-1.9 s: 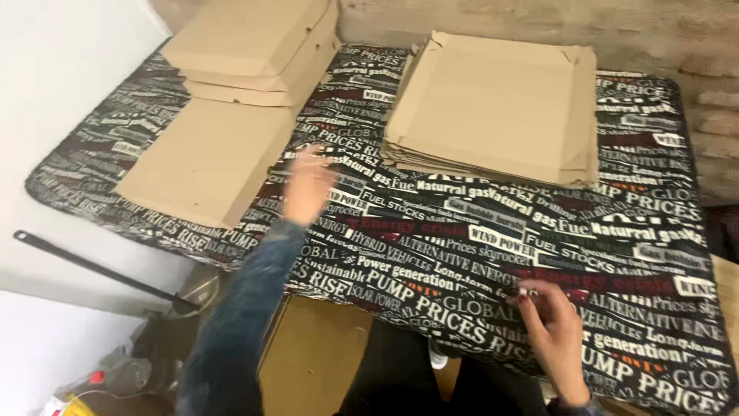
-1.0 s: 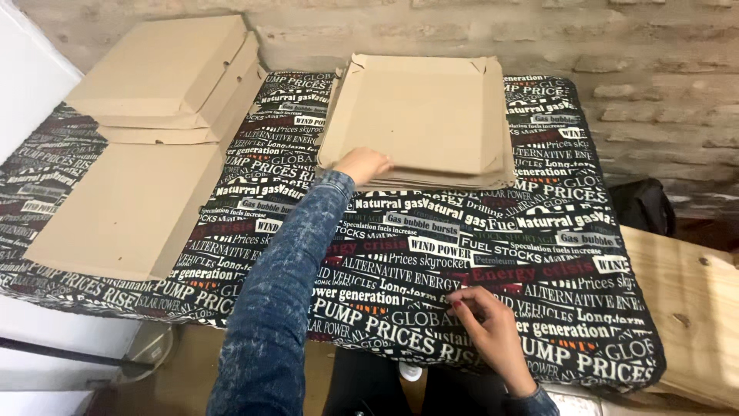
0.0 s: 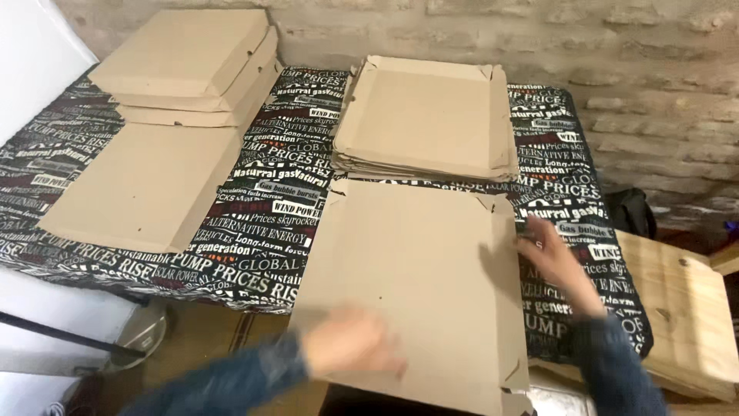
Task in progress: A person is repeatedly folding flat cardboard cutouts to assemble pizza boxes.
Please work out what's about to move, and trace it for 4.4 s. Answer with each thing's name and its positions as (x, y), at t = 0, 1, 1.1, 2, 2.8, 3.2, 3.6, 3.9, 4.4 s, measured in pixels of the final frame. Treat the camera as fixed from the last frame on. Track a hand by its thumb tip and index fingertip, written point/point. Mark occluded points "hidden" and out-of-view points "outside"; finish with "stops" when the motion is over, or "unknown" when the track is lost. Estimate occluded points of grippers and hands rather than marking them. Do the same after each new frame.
brown cardboard pizza box tray: (413, 289) (415, 280) (410, 276) (383, 205) (362, 236) (363, 272) (369, 281) (369, 273) (362, 275)
left hand: (401, 368)/(374, 344) (468, 198)/(478, 196) (469, 198)/(477, 193) (406, 192)/(408, 173) (376, 288)/(383, 247) (410, 272)/(419, 233) (428, 191)/(431, 183) (436, 193)/(437, 196) (433, 188)/(432, 180)
right hand: (519, 237)/(528, 215) (501, 202)/(492, 195) (494, 202)/(485, 192) (509, 202)/(505, 186) (463, 237)/(461, 195) (472, 212)/(480, 201) (463, 203)/(459, 192) (455, 197)/(448, 192) (433, 198)/(434, 187)

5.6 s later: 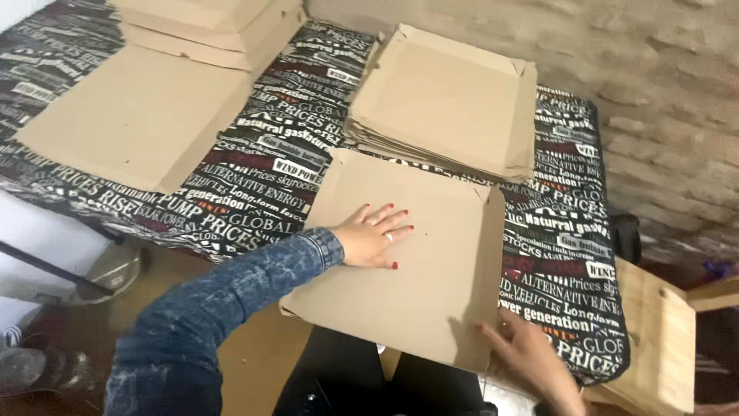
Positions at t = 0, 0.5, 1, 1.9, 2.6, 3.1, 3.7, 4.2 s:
brown cardboard pizza box tray: (402, 252) (404, 258) (403, 257) (400, 256) (385, 226) (367, 260) stops
left hand: (398, 266)/(414, 226) (472, 195)/(475, 190) (473, 190)/(476, 190) (474, 189)/(474, 189) (442, 252)/(459, 214) (415, 258)/(435, 230) (445, 190)/(447, 186) (439, 186)/(449, 177)
right hand: (482, 328)/(485, 307) (504, 201)/(506, 196) (506, 202)/(498, 195) (497, 190)/(498, 191) (508, 199)/(508, 192) (471, 345)/(464, 341) (476, 196)/(476, 190) (475, 196)/(464, 187)

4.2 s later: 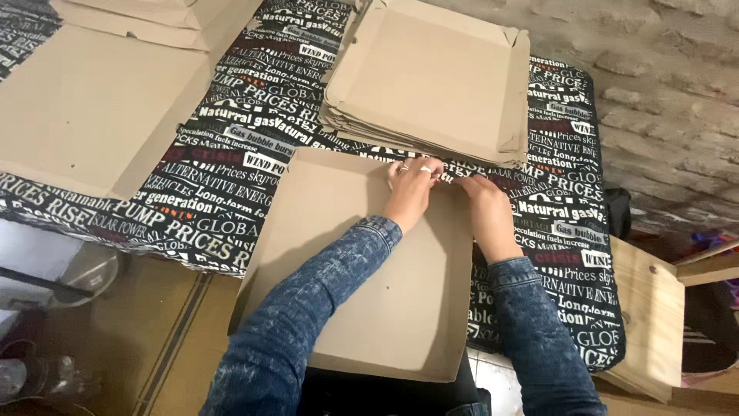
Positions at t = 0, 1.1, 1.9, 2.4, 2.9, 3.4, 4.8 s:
brown cardboard pizza box tray: (361, 263) (358, 263) (358, 232) (286, 214) (256, 191) stops
brown cardboard pizza box cutout: (430, 76) (430, 76) (430, 76) (430, 76) (430, 76) (430, 76) (447, 81)
left hand: (429, 179)/(441, 170) (432, 179)/(441, 174) (316, 403)/(344, 344) (259, 333)/(271, 320) (253, 306)/(265, 288) (367, 221)/(358, 199) (407, 139)/(413, 131)
right hand: (469, 191)/(457, 182) (465, 194)/(459, 174) (464, 203)/(462, 204) (443, 207)/(435, 185) (465, 195)/(461, 189) (465, 203)/(459, 194) (456, 207)/(453, 196)

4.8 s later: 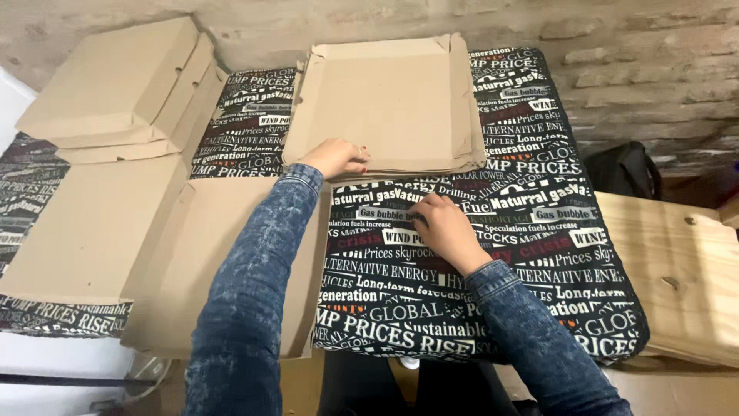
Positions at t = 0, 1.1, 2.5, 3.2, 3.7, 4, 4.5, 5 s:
brown cardboard pizza box tray: (231, 266) (231, 266) (138, 232) (115, 235) stops
brown cardboard pizza box cutout: (385, 106) (377, 111) (352, 137) (352, 137) (375, 115) (373, 114) (372, 111) (383, 256)
left hand: (365, 169)/(370, 160) (365, 169)/(361, 167) (118, 332)/(110, 334) (166, 245)/(148, 227) (372, 181)/(370, 167) (365, 184)/(368, 169) (363, 168)/(363, 168) (359, 340)/(355, 321)
right hand: (418, 222)/(414, 212) (422, 210)/(416, 203) (239, 307)/(247, 247) (331, 323)/(319, 286) (398, 339)/(382, 323) (402, 338)/(383, 323) (397, 338)/(380, 327) (497, 276)/(458, 259)

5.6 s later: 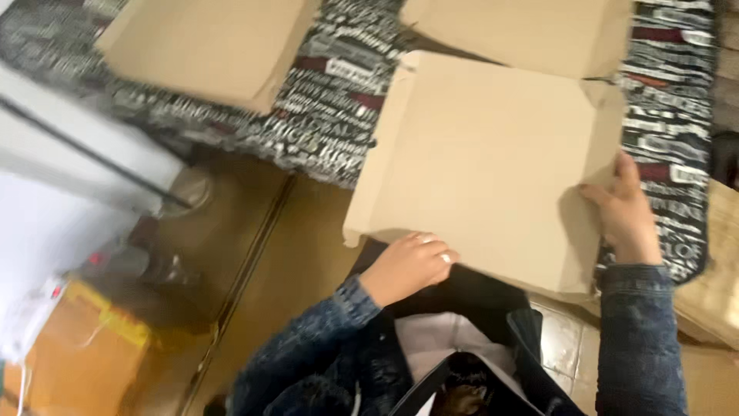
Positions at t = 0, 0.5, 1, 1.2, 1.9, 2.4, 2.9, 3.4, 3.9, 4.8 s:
brown cardboard pizza box cutout: (491, 168) (470, 196) (466, 204) (465, 202) (463, 203) (480, 171) (435, 162) (430, 172) stops
left hand: (445, 263)/(453, 262) (553, 162)/(569, 119) (567, 123)/(571, 123) (563, 130)/(563, 130) (566, 124)/(572, 117) (512, 190)/(520, 147) (408, 197)/(417, 145) (541, 74)/(538, 81) (531, 101)/(529, 103) (525, 92)/(527, 88)
right hand: (585, 185)/(607, 148) (605, 146)/(621, 134) (614, 133)/(615, 126) (614, 135)/(613, 127) (586, 116)/(591, 102) (615, 132)/(607, 129) (531, 243)/(529, 245) (558, 98)/(562, 95) (566, 114)/(564, 109) (561, 89)/(561, 88)

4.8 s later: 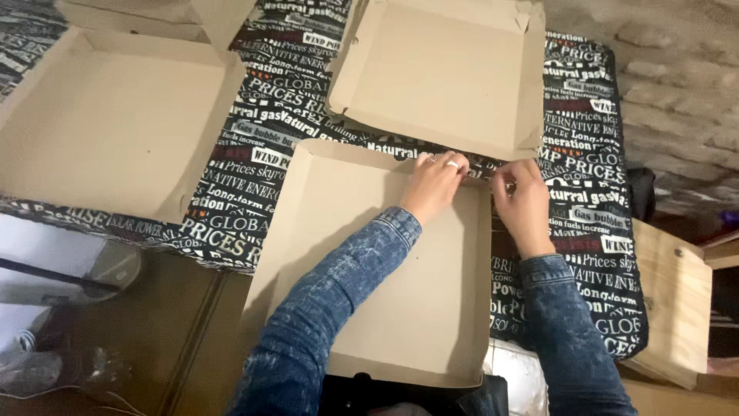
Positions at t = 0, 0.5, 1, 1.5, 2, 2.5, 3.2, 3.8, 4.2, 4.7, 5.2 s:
brown cardboard pizza box cutout: (375, 261) (397, 266) (370, 266) (359, 265) (363, 263) (359, 264) (373, 261) (355, 265) (353, 270) stops
left hand: (462, 175)/(463, 172) (403, 285)/(394, 228) (366, 306)/(371, 246) (460, 189)/(465, 171) (464, 189)/(466, 191) (460, 184)/(459, 184) (419, 202)/(426, 180) (388, 250)/(383, 211) (429, 179)/(432, 174) (433, 174)/(443, 162) (421, 173)/(440, 156)
right hand: (495, 174)/(494, 172) (522, 233)/(523, 234) (483, 326)/(473, 334) (484, 204)/(486, 198) (488, 200)/(484, 192) (477, 192)/(467, 190) (478, 200)/(474, 191) (464, 297)/(469, 289) (462, 194)/(464, 184) (453, 179)/(444, 178) (442, 184)/(451, 174)

